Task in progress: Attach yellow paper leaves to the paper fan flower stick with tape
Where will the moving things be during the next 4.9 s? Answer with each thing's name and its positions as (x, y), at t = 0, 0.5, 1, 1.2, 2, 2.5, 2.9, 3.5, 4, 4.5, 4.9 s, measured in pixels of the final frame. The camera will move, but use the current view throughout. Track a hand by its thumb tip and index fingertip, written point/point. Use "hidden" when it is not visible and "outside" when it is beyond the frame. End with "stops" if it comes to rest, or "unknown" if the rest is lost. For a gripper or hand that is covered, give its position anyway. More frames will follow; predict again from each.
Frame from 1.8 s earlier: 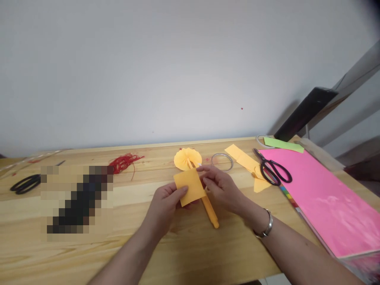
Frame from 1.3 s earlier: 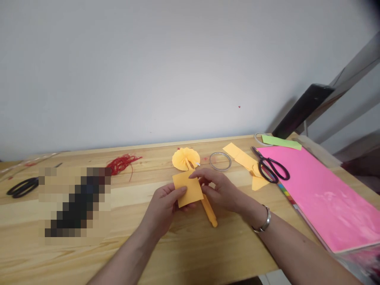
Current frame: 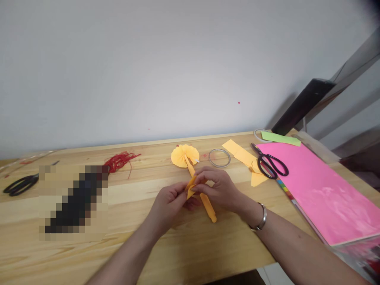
yellow paper square folded into a triangle: (191, 188) (192, 189) (193, 187) (196, 182) (204, 186) (197, 193) (221, 159) (191, 185) (190, 181) (189, 188) (192, 182)
left hand: (196, 190)/(201, 186) (193, 185)/(198, 188) (193, 186)/(193, 193) (192, 186)/(192, 191) (194, 190)/(195, 196) (194, 189)/(196, 195) (192, 186)/(194, 184) (190, 183)/(189, 186) (182, 177)/(187, 186) (188, 182)/(189, 188) (186, 181)/(186, 184)
right hand: (194, 187)/(193, 188) (195, 183)/(197, 185) (198, 179)/(197, 183) (220, 160)/(218, 161) (244, 153)/(246, 157) (205, 188)/(209, 195) (227, 158)/(226, 163) (195, 187)/(198, 188) (201, 181)/(195, 182) (194, 183)/(191, 181) (194, 188)/(190, 177)

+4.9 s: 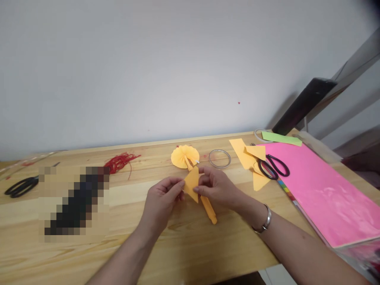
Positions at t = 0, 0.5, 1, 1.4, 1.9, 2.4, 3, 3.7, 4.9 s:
yellow paper square folded into a triangle: (192, 183) (189, 179) (186, 180) (188, 176) (190, 174) (190, 175) (190, 177) (190, 177) (190, 180)
left hand: (186, 183)/(186, 185) (192, 185)/(194, 185) (187, 183)/(189, 188) (187, 185)/(180, 170) (182, 185)/(182, 180) (185, 185)/(185, 185) (187, 185)/(185, 189) (189, 187)/(186, 190) (194, 190)/(184, 171)
right hand: (194, 190)/(190, 179) (196, 179)/(197, 182) (200, 184)/(196, 184) (202, 178)/(199, 180) (203, 177)/(200, 180) (201, 180)/(203, 183) (199, 183)/(204, 183) (199, 185)/(205, 183) (200, 185)/(202, 173)

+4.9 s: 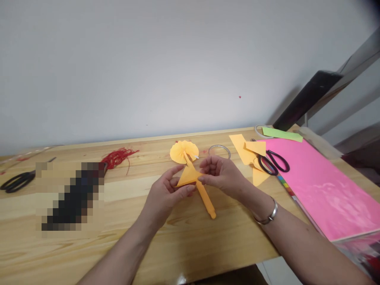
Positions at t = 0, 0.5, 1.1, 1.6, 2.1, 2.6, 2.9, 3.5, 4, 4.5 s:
yellow paper square folded into a triangle: (189, 176) (187, 182) (185, 181) (192, 173) (189, 166) (194, 168) (192, 178) (186, 173) (189, 171) (189, 174)
left hand: (193, 185)/(183, 166) (193, 184)/(181, 166) (192, 184)/(181, 167) (187, 179)/(177, 164) (182, 174)/(172, 163) (191, 180)/(184, 169) (191, 188)/(190, 174) (177, 172)/(178, 173) (175, 170)/(176, 172) (181, 174)/(180, 174)
right hand: (199, 180)/(201, 169) (196, 186)/(198, 174) (194, 183)/(198, 185) (200, 173)/(209, 180) (197, 175)/(199, 175) (199, 170)/(203, 177) (201, 180)/(201, 185) (199, 173)/(196, 174) (195, 174)/(194, 170) (197, 172)/(197, 172)

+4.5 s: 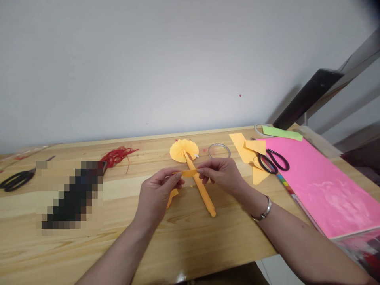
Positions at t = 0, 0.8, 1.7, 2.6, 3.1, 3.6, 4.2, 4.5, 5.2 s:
left hand: (181, 173)/(180, 172) (181, 174)/(179, 175) (184, 176)/(182, 180) (194, 186)/(194, 181) (189, 180)/(188, 179) (186, 178)/(186, 180) (186, 180)/(184, 182) stops
right hand: (197, 170)/(197, 170) (196, 173)/(199, 174) (196, 175)/(201, 178) (196, 182)/(202, 183) (197, 176)/(203, 178) (197, 175)/(204, 177) (198, 177)/(205, 177) stops

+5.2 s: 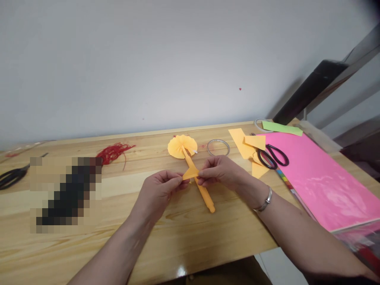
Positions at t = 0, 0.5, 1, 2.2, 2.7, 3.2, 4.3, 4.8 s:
yellow paper square folded into a triangle: (191, 173) (191, 173) (190, 172) (190, 171) (191, 175) (188, 180) (186, 178) (190, 174)
left hand: (186, 178)/(181, 178) (185, 179)/(180, 179) (186, 179)/(180, 179) (185, 178)/(180, 179) (188, 178)/(186, 171) (192, 183)/(192, 189) (193, 184)/(192, 188) (188, 181)/(187, 187)
right hand: (197, 174)/(204, 174) (197, 175)/(204, 174) (197, 175)/(205, 174) (197, 174)/(203, 172) (197, 178)/(197, 166) (195, 182)/(195, 171) (189, 179)/(198, 185) (196, 171)/(206, 178)

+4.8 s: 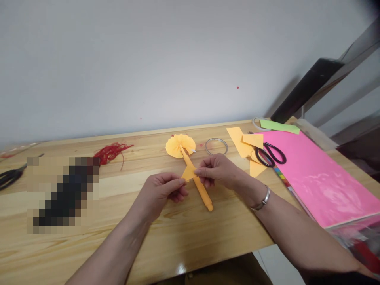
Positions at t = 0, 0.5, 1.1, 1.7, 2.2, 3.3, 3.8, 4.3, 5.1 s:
yellow paper square folded into a triangle: (188, 173) (188, 179) (189, 178) (192, 163) (198, 154) (178, 172) (183, 171) (185, 176) (185, 176)
small pleated yellow paper leaf: hidden (183, 192) (183, 192) (183, 192) (175, 186) (154, 165) stops
left hand: (185, 180)/(185, 186) (191, 179)/(191, 180) (189, 183)/(184, 192) (177, 171)/(177, 169) (173, 189)/(168, 181) (184, 174)/(183, 172) (182, 174)/(179, 168) (181, 171)/(180, 174) (184, 175)/(182, 174)
right hand: (194, 170)/(204, 177) (192, 179)/(203, 183) (196, 169)/(206, 175) (195, 162)/(201, 169) (202, 152)/(207, 160) (187, 180)/(188, 177) (196, 171)/(193, 175) (192, 172)/(194, 174) (192, 171)/(196, 175)

